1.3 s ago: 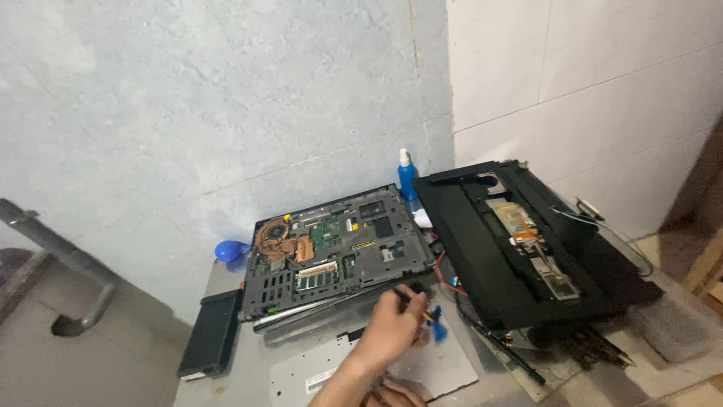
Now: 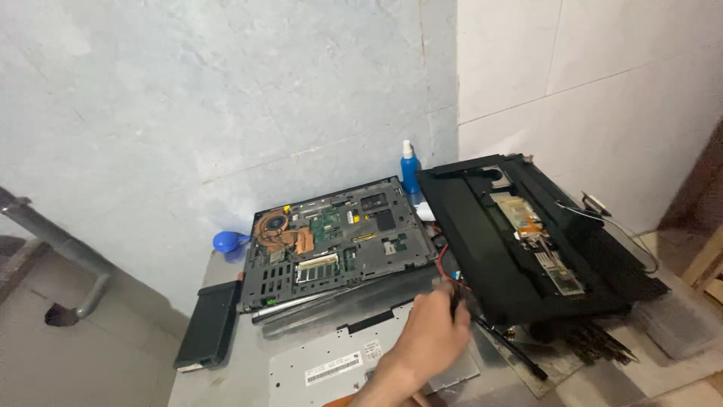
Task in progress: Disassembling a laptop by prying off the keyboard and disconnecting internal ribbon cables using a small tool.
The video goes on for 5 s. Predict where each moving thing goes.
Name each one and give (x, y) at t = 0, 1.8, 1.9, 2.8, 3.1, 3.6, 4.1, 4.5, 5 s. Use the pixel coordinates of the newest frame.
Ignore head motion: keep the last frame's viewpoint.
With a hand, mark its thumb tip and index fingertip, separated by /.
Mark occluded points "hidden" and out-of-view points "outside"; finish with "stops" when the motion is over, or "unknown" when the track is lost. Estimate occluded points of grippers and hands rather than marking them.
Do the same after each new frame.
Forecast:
small brush with blue bristles: (456, 297) (408, 337) (375, 347) outside outside outside (360, 393) outside (374, 395)
orange keyboard ribbon cable: (342, 401) (342, 401) (340, 402) outside (336, 404) (336, 405) (336, 405) (336, 405) outside
left hand: (462, 304)/(461, 313) (409, 318)/(409, 332) (375, 331)/(378, 342) outside (321, 403)/outside (352, 395)/(353, 399) (365, 374)/(362, 406) (324, 391)/outside (376, 376)/(374, 403)

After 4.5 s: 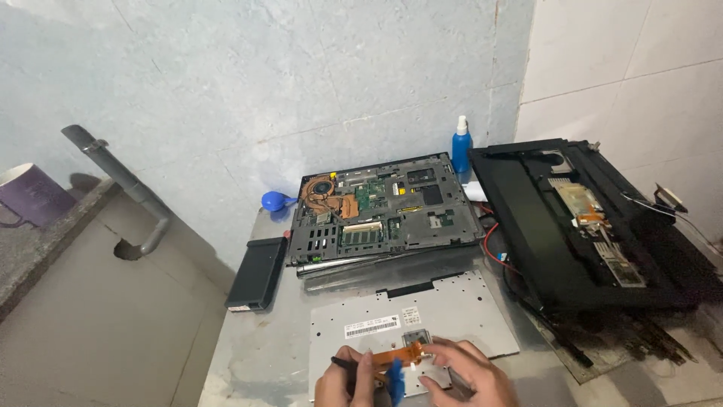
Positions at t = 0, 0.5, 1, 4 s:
small brush with blue bristles: (369, 372) (419, 356) (436, 346) hidden
left hand: (370, 345)/(373, 373) (423, 339)/(418, 363) (438, 374)/(411, 314) unknown
right hand: (424, 377)/(420, 344) (463, 353)/(455, 335) (440, 368)/(438, 346) unknown

